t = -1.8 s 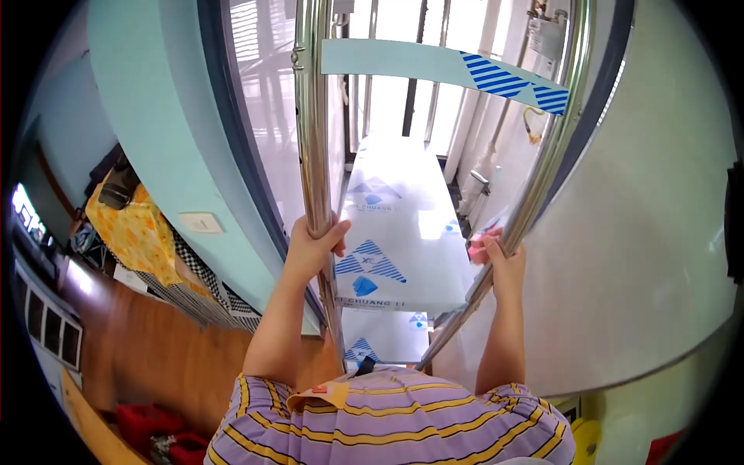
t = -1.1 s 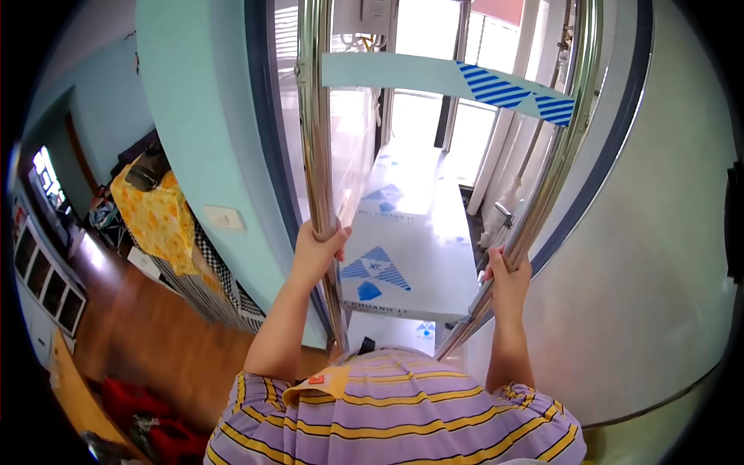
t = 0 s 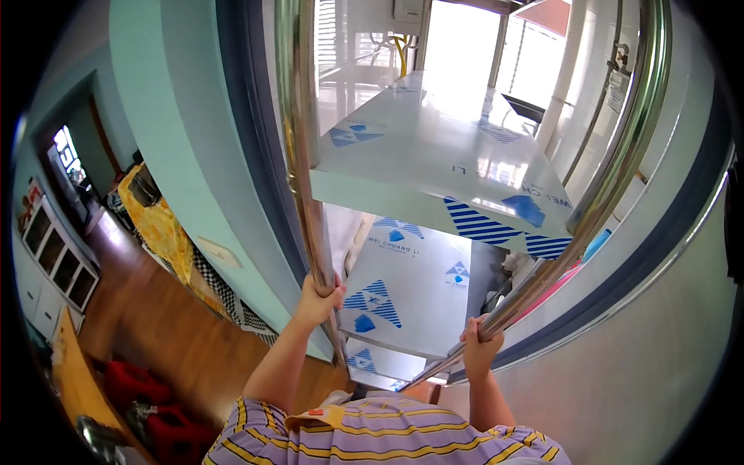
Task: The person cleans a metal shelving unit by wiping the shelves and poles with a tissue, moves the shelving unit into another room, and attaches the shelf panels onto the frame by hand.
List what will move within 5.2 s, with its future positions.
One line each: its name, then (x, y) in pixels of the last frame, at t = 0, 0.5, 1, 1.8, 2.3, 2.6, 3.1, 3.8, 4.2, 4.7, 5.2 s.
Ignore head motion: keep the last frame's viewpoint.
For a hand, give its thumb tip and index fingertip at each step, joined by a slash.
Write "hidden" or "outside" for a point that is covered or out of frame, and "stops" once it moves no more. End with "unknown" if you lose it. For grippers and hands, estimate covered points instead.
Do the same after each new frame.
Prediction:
metal shelving unit: (424, 238) (417, 254) (428, 240) (410, 252) (417, 257) (429, 236) (445, 219) (444, 228) (445, 230) (442, 222) (431, 213)
left hand: (344, 289)/(338, 285) (346, 315)/(342, 316) (355, 299)/(351, 300) (354, 274)/(350, 278) (360, 272)/(356, 277) (384, 243)/(380, 248) (416, 196)/(411, 200) (429, 183)/(425, 189) (435, 179)/(431, 177) (417, 201)/(409, 199) (392, 181)/(387, 181)
right hand: (470, 321)/(474, 325) (471, 337)/(474, 342) (476, 329)/(477, 334) (472, 306)/(473, 312) (475, 306)/(475, 312) (487, 281)/(486, 286) (506, 236)/(508, 239) (515, 225)/(516, 231) (519, 220)/(519, 227) (517, 203)/(517, 212) (496, 184)/(503, 192)

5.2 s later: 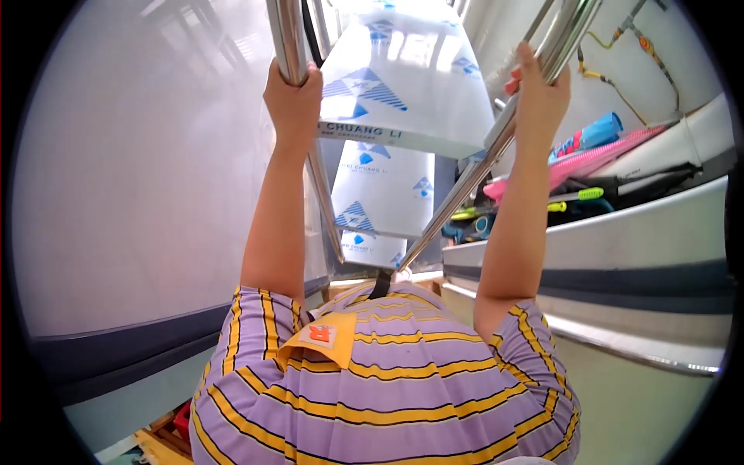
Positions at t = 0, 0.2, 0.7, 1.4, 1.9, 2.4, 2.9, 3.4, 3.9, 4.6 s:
metal shelving unit: (401, 105) (378, 105) (364, 119) (366, 70) (376, 59) (383, 46) (353, 46) (292, 60) (326, 34) (348, 17)
left hand: (313, 65)/(306, 67) (286, 66)/(279, 70) (280, 72)/(271, 73) (273, 91)/(263, 89) (272, 110)/(261, 112) (272, 104)/(263, 104) (224, 77)/(219, 77) (226, 74)/(166, 92) (299, 69)/(270, 71) (298, 73)/(241, 70)
right hand: (523, 46)/(530, 59) (489, 31)/(499, 38) (488, 21)/(484, 30) (488, 82)/(484, 100) (511, 107)/(507, 125) (467, 123)/(466, 131) (399, 121)/(409, 130) (313, 138)/(334, 140) (313, 174)/(297, 141) (437, 59)/(434, 59)

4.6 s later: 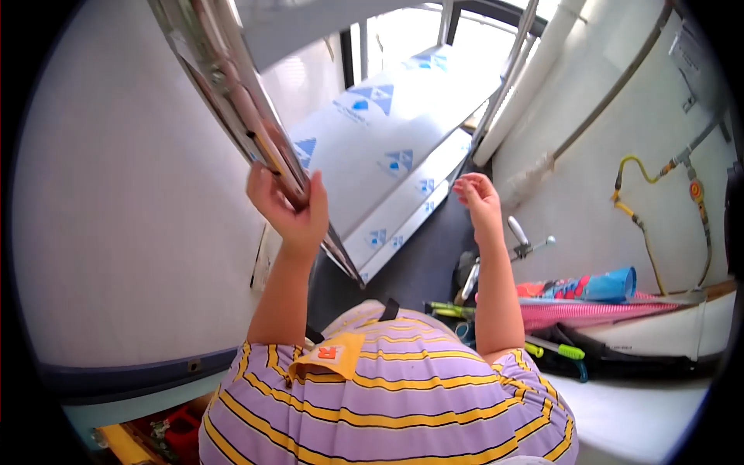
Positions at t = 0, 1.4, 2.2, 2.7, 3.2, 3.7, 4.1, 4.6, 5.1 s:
metal shelving unit: (372, 139) (394, 117) (390, 127) (373, 77) (366, 70) (381, 64) (374, 64) (360, 64) (354, 57)
left hand: (316, 176)/(267, 168) outside (441, 2)/outside outside outside outside outside outside outside
right hand: (464, 181)/(462, 178) outside (507, 11)/(496, 7) outside outside outside outside outside outside

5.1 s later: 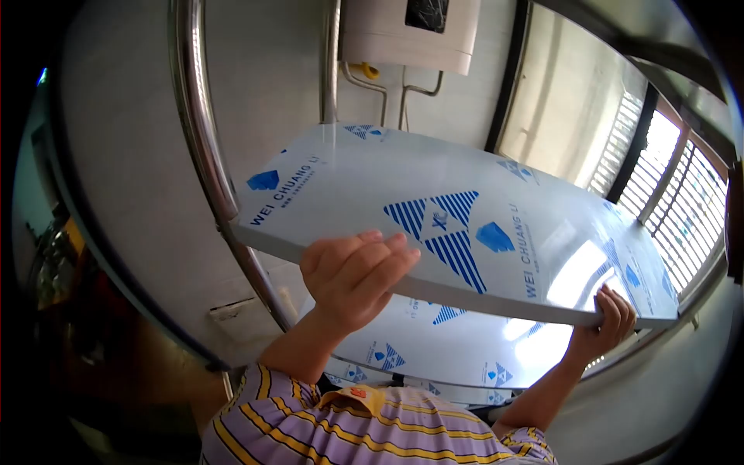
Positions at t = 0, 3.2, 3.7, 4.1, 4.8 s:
metal shelving unit: (448, 262) (404, 375) stops
left hand: (413, 264)/(406, 254) (429, 428)/(438, 430) (399, 454)/(418, 461) outside outside
right hand: (593, 292)/(599, 297) (515, 460)/(537, 453) outside outside outside

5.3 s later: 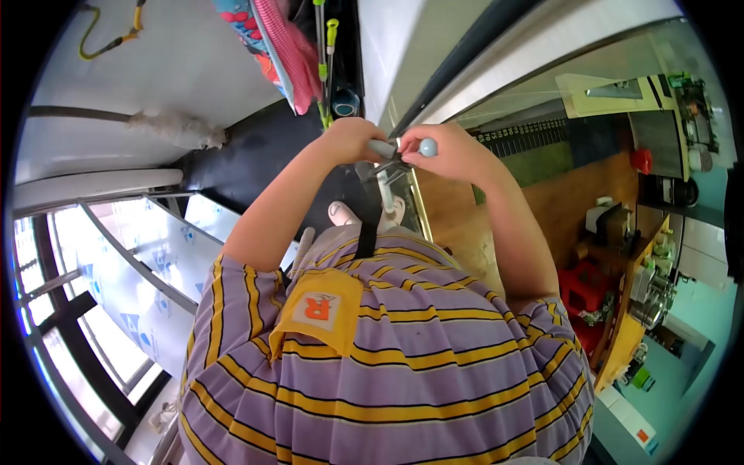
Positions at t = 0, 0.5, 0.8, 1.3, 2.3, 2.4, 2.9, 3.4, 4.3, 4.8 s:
metal shelving unit: (145, 273) (145, 273) (145, 273) (145, 273) (145, 273) (145, 273) (145, 273) (83, 365) (79, 325) (92, 342)
long-handled broom and dustpan set: (391, 166) (457, 173) (484, 177) (494, 169) hidden hidden hidden hidden hidden hidden
left hand: (378, 164)/(383, 145) (454, 173)/(454, 152) (476, 173)/(476, 157) (484, 164)/(497, 150) (87, 261)/(88, 271) (86, 275)/(88, 288) unknown
right hand: (413, 163)/(410, 154) (494, 161)/(493, 154) (514, 167)/(513, 160) (515, 172)/(519, 157) (120, 225)/(114, 223) (107, 240)/(102, 238) unknown

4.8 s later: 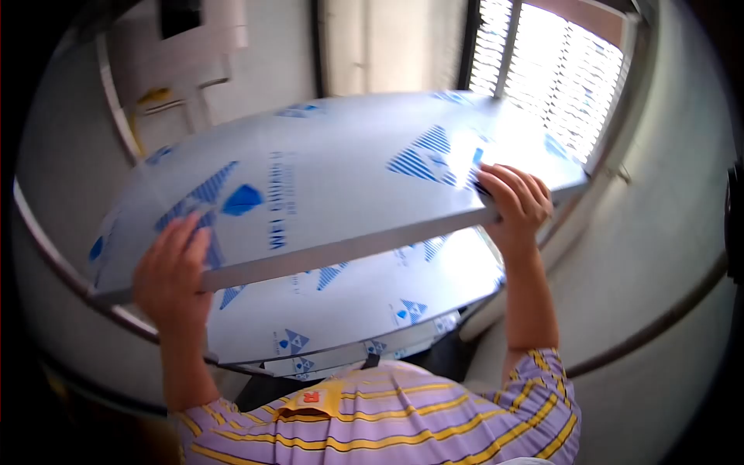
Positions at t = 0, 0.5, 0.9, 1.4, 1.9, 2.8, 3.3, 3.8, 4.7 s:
metal shelving unit: (343, 221) (348, 223) (331, 223) (327, 224) (329, 221) (340, 212) (343, 205) (350, 195) (344, 207)
left hand: (196, 255)/(198, 235) (209, 262)/(191, 237) (203, 254)/(200, 238) (212, 246)/(203, 237) (207, 245)/(201, 236) (210, 243)/(195, 235) (213, 231)/(198, 224) (215, 220)/(201, 219) (218, 233)/(202, 226)
right hand: (472, 184)/(480, 175) (479, 188)/(483, 182) (486, 186)/(487, 180) (489, 193)/(489, 180) (486, 204)/(494, 185) (479, 216)/(489, 201) (474, 217)/(480, 205) (478, 217)/(481, 208) (474, 226)/(485, 212)

